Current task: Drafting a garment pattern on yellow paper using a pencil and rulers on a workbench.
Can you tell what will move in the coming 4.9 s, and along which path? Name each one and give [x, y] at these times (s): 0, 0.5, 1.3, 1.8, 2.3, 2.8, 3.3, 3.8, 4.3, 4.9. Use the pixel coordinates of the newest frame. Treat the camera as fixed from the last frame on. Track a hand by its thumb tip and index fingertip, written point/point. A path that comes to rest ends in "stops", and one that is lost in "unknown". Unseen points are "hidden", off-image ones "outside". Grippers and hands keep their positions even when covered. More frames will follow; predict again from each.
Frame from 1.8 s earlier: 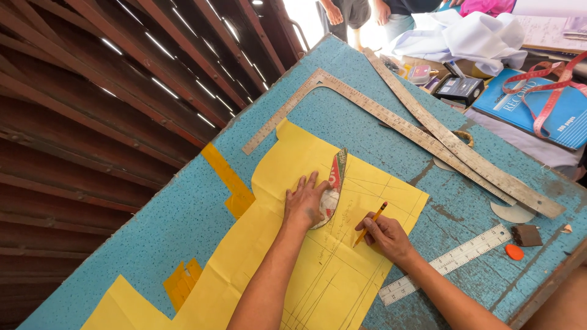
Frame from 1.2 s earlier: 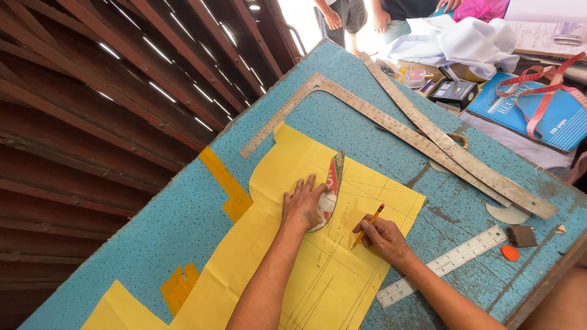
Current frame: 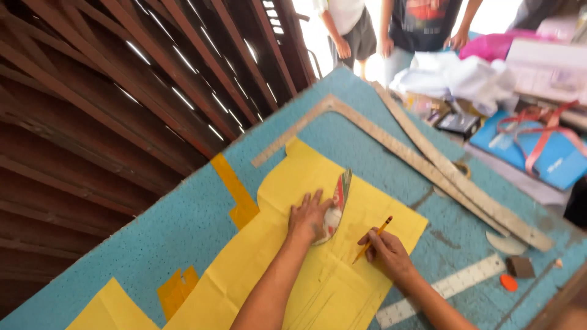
yellow pencil: [372, 239] [402, 170] [391, 219] [393, 218] [395, 216] [416, 203] [355, 240] [332, 242] [326, 242] [350, 209]
right hand: [370, 226]/[360, 240] [393, 164]/[373, 156] [384, 222]/[376, 209] [384, 221]/[377, 209] [389, 220]/[380, 206] [408, 203]/[400, 204] [348, 240]/[346, 237] [324, 244]/[318, 241] [318, 242]/[313, 241] [341, 212]/[342, 215]

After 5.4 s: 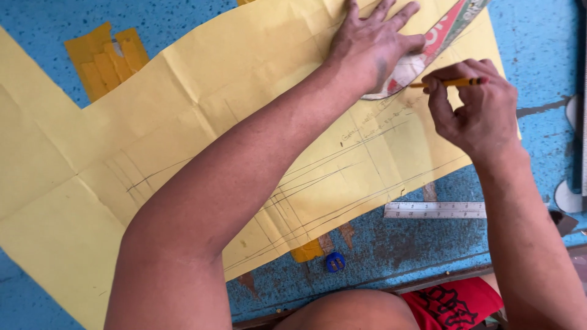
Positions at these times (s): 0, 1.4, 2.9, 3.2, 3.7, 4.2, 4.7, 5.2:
yellow pencil: [446, 83] [381, 122] [473, 175] [450, 93] [404, 70] stops
cardboard French curve template: [411, 64] [408, 64] [208, 145] [213, 142] [214, 136] [214, 134] [215, 136] [219, 134]
left hand: [375, 78]/[424, 46] [384, 77]/[423, 48] [263, 161]/[224, 138] [263, 164]/[222, 143] [260, 161]/[219, 143] [256, 158]/[218, 141] stops
right hand: [438, 80]/[431, 88] [364, 108]/[359, 106] [474, 177]/[456, 164] [436, 99]/[421, 92] [393, 72]/[388, 76] [394, 77]/[385, 79] [391, 74]/[383, 78] [393, 72]/[388, 78]

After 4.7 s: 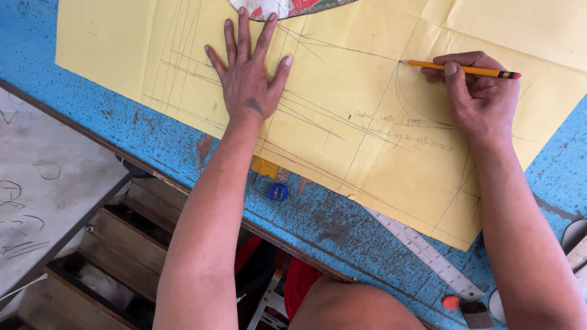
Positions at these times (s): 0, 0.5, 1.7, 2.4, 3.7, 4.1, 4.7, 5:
yellow pencil: [460, 69] [463, 75] [456, 70] [472, 72] [477, 68] [477, 70] [481, 63] [472, 99]
right hand: [448, 63]/[439, 65] [451, 65]/[443, 71] [450, 56]/[436, 67] [478, 53]/[454, 76] [480, 52]/[460, 75] [483, 52]/[462, 75] [485, 53]/[461, 70] [468, 96]/[455, 81]

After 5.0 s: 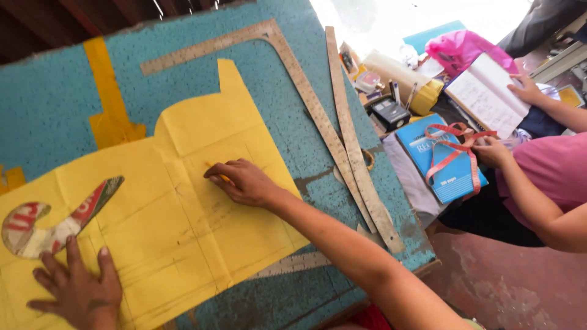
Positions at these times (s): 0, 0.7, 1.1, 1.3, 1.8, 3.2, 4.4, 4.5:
yellow pencil: [220, 175] [241, 179] [281, 237] [284, 266] [281, 285] [259, 218] stops
cardboard French curve template: [60, 234] [58, 232] [60, 294] [59, 309] [88, 283] [226, 172] [219, 178] [220, 178]
short straight metal ruler: [295, 263] [295, 263] [278, 268] [299, 267] [285, 275] [277, 293] stops
left hand: [103, 248]/[70, 238] [91, 248]/[61, 238] [89, 301]/[70, 301] [90, 312]/[54, 305] [112, 282]/[84, 277] [218, 180]/[233, 156] [210, 188]/[224, 162] [210, 189]/[225, 162]
right hand: [212, 177]/[206, 175] [243, 193]/[231, 180] [278, 253]/[267, 236] [275, 279]/[268, 263] [269, 298]/[265, 283] [245, 227]/[251, 210] [243, 230]/[250, 214] [244, 230]/[250, 215]

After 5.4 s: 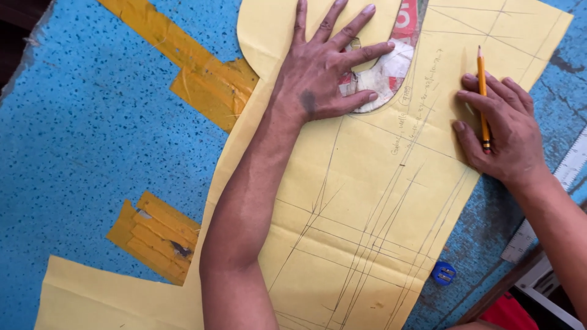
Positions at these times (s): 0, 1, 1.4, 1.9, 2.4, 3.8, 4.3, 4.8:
yellow pencil: [482, 99] [483, 99] [483, 98] [483, 98] [483, 101] [486, 97] [427, 129] [408, 128]
right hand: [458, 123]/[461, 96] [458, 121]/[461, 95] [458, 121]/[462, 95] [458, 122]/[461, 95] [458, 125]/[462, 97] [459, 126]/[464, 93] [407, 126]/[395, 116] [391, 126]/[381, 114]

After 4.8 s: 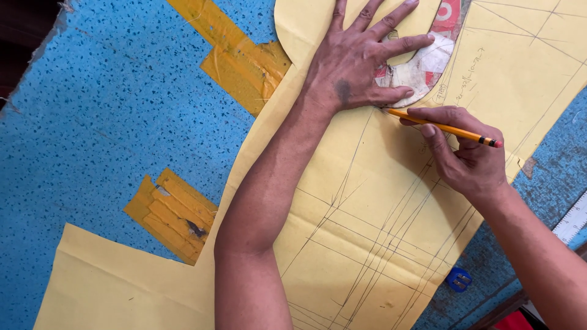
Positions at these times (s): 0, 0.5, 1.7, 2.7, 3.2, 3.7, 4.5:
yellow pencil: [442, 127] [447, 115] [501, 38] [431, 121] [557, 90] [501, 90] [455, 92]
cardboard French curve template: [429, 62] [427, 63] [428, 65] [427, 62] [415, 57] [308, 207] [246, 221]
left hand: [408, 95]/[431, 38] [407, 96]/[430, 38] [410, 96]/[431, 39] [406, 96]/[428, 39] [393, 88]/[414, 32] [329, 221]/[299, 190] [294, 207]/[248, 209]
right hand: [424, 124]/[414, 111] [428, 111]/[422, 104] [478, 41]/[485, 69] [410, 116]/[403, 115] [551, 85]/[526, 74] [484, 103]/[474, 80] [473, 89]/[429, 49]

